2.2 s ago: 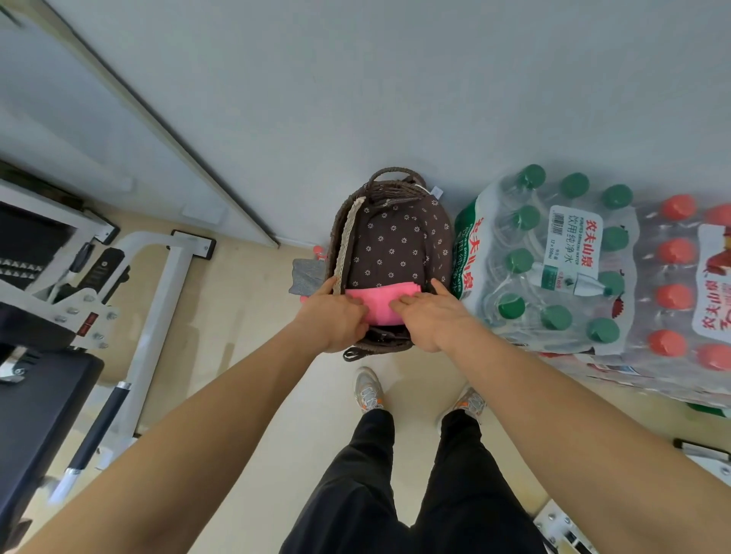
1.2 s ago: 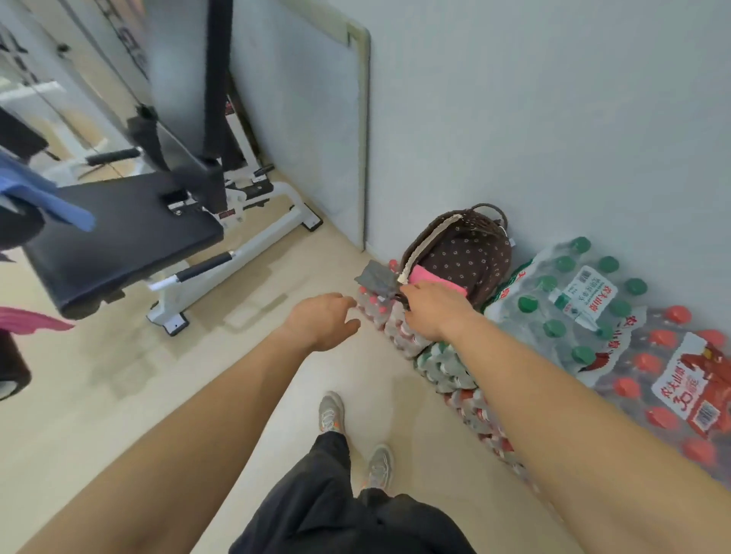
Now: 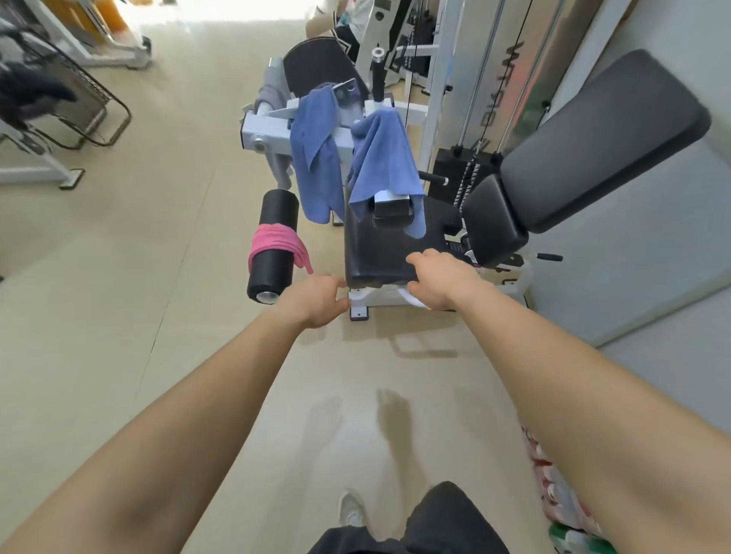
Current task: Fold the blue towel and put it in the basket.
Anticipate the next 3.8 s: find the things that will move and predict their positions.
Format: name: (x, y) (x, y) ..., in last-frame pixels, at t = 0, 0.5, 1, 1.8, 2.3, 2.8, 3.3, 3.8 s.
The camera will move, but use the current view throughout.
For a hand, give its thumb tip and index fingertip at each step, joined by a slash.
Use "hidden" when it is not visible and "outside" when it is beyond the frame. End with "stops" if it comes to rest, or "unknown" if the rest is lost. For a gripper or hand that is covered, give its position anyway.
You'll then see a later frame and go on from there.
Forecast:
blue towel: (385, 163) (385, 163) (386, 162) (436, 165) (535, 286) (666, 400) (730, 497) outside
left hand: (348, 297)/(344, 282) (377, 179)/(369, 162) (371, 132)/(373, 135) (433, 112)/(435, 117) (565, 219)/(563, 228) outside outside outside
right hand: (415, 280)/(412, 259) (421, 174)/(423, 150) (399, 126)/(402, 130) (466, 125)/(469, 133) (580, 261)/(583, 269) (689, 435)/(725, 428) outside outside

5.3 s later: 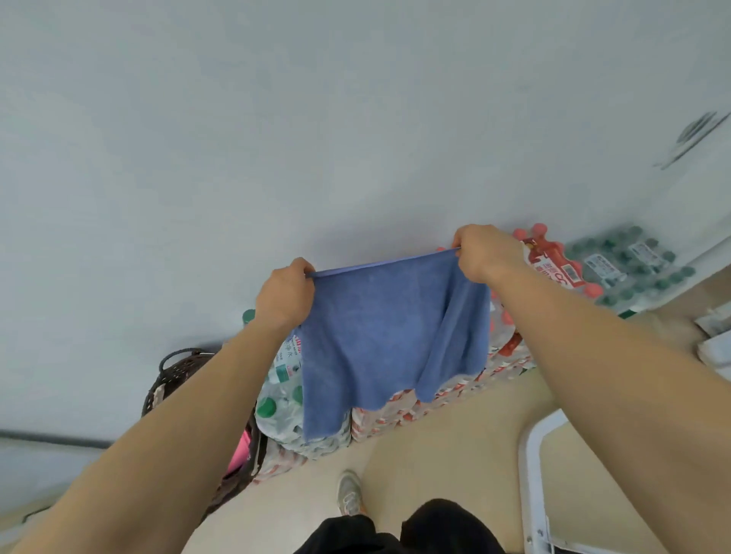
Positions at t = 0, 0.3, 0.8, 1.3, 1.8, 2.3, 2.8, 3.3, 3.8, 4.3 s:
blue towel: (392, 334) (393, 325) (382, 330) (376, 319) (375, 325) (369, 326) (372, 331) (364, 326) (384, 326) (398, 320)
left hand: (303, 275)/(308, 273) (326, 282)/(326, 278) (304, 305)/(299, 294) (257, 291)/(254, 290) (288, 355)/(274, 372) (273, 375)/(257, 375) (339, 318)/(341, 322) (446, 286)/(448, 271) (448, 281)/(453, 278) (444, 267)/(451, 263)
right hand: (478, 254)/(463, 253) (452, 244)/(446, 245) (396, 272)/(390, 267) (316, 317)/(294, 302) (305, 329)/(293, 301) (302, 335)/(291, 300) (364, 301)/(353, 286) (470, 316)/(481, 319) (479, 299)/(482, 300) (482, 296)/(485, 300)

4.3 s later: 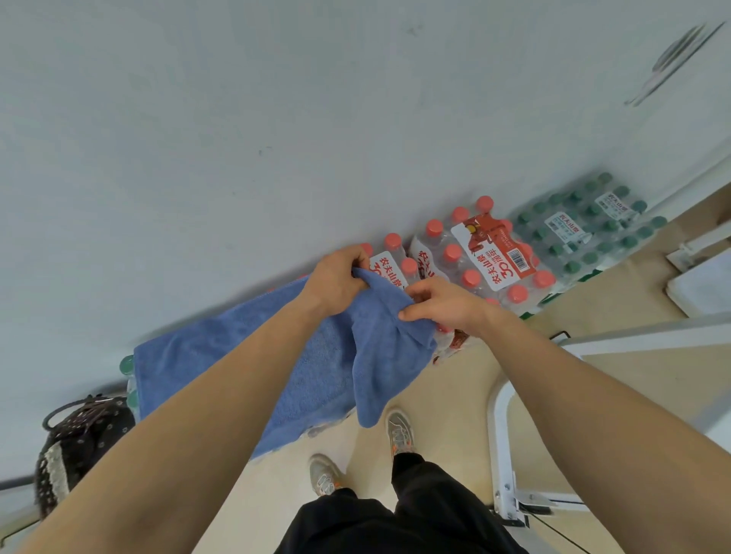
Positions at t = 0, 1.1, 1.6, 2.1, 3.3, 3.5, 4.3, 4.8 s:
blue towel: (299, 360) (306, 350) (301, 351) (279, 364) (311, 366) (339, 348) (387, 334) (376, 326)
left hand: (356, 280)/(362, 276) (248, 331)/(248, 316) (140, 373)/(140, 347) (122, 356)/(127, 355) (215, 294)/(233, 285) (288, 259)/(292, 253) (403, 226)/(405, 224) (373, 258)/(380, 252)
right hand: (400, 317)/(408, 317) (327, 299)/(324, 284) (201, 391)/(193, 384) (139, 452)/(168, 417) (313, 373)/(319, 386) (390, 328)/(394, 340) (476, 321)/(479, 325) (415, 250)/(414, 243)

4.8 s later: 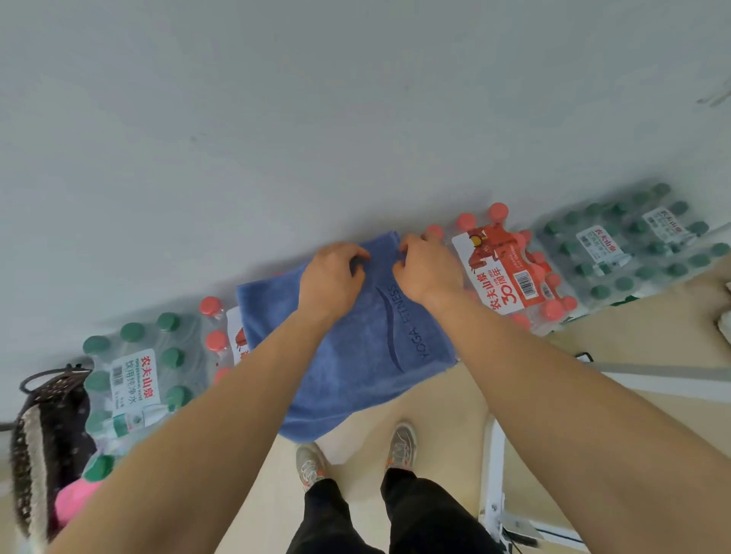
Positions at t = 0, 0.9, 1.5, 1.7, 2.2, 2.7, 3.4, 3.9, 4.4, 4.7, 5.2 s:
blue towel: (348, 340) (348, 340) (349, 343) (350, 342) (350, 341) (331, 346) (271, 400) (280, 370) (272, 313) (271, 318) (292, 326)
left hand: (354, 264)/(365, 257) (378, 253)/(386, 242) (384, 249)/(386, 246) (387, 252)/(387, 249) (352, 265)/(347, 266) (235, 319)/(218, 312) (157, 406)/(140, 416) (144, 315)/(147, 321) (117, 246)/(118, 240) (127, 271)/(128, 270) (197, 375)/(200, 364)
right hand: (404, 260)/(406, 250) (399, 255)/(391, 249) (406, 255)/(402, 250) (409, 255)/(406, 248) (394, 227)/(388, 228) (391, 226)/(376, 224) (373, 273)/(354, 288) (376, 233)/(356, 241) (370, 176)/(349, 175) (374, 215)/(350, 213) (397, 328)/(382, 328)

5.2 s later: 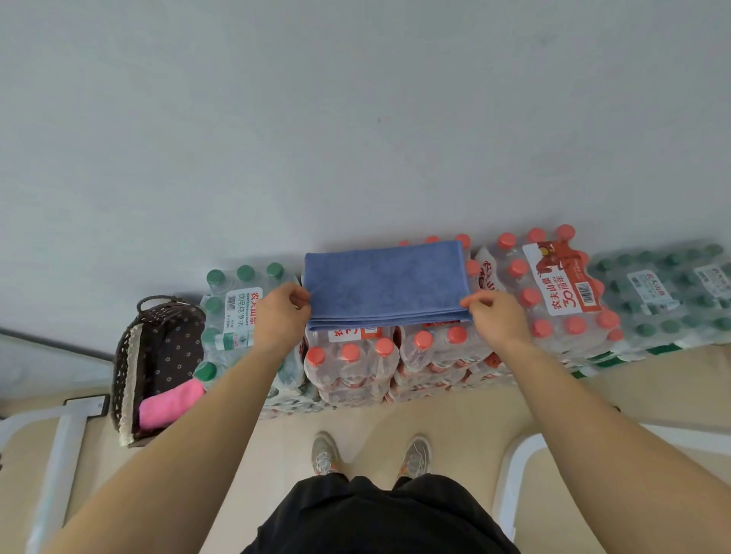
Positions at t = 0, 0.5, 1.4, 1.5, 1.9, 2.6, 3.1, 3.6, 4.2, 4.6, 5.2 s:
blue towel: (387, 284) (387, 285) (382, 286) (381, 285) (390, 283) (381, 284) (402, 280) (429, 284) stops
left hand: (304, 309)/(308, 301) (320, 313)/(322, 304) (351, 295)/(332, 264) (342, 294)/(324, 269) (330, 282)/(313, 245) (310, 259)/(310, 246) (354, 232)/(362, 226) (430, 240)/(444, 234) (409, 255)/(422, 246) (430, 276)/(417, 247) (423, 274)/(413, 247)
right hand: (475, 303)/(460, 302) (459, 296)/(457, 302) (415, 287)/(434, 250) (408, 287)/(420, 251) (313, 320)/(328, 307) (300, 321)/(324, 300) (362, 299)/(369, 300) (453, 304)/(458, 298) (438, 292)/(438, 258) (444, 274)/(456, 247) (442, 278)/(456, 250)

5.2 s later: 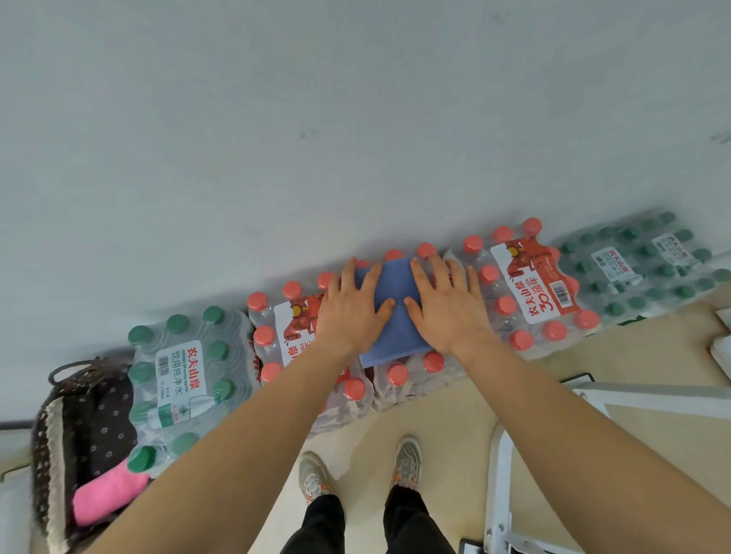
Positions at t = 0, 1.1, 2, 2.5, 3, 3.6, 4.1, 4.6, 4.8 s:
blue towel: (394, 311) (406, 316) (412, 309) (412, 302) (419, 297) (419, 306) (408, 306) (353, 330) (264, 363)
left hand: (387, 298)/(373, 266) (379, 364)/(384, 333) (381, 293)/(371, 284) (386, 283)/(378, 270) (417, 290)/(414, 279) (413, 295)/(406, 280) (404, 330)/(382, 292) (350, 361)/(321, 316) (264, 401)/(234, 355)
right hand: (409, 299)/(420, 263) (424, 364)/(406, 335) (449, 312)/(455, 307) (444, 285)/(460, 289) (429, 298)/(430, 283) (425, 308)/(431, 280) (416, 333)/(421, 299) (367, 367)/(368, 318) (271, 395)/(281, 340)

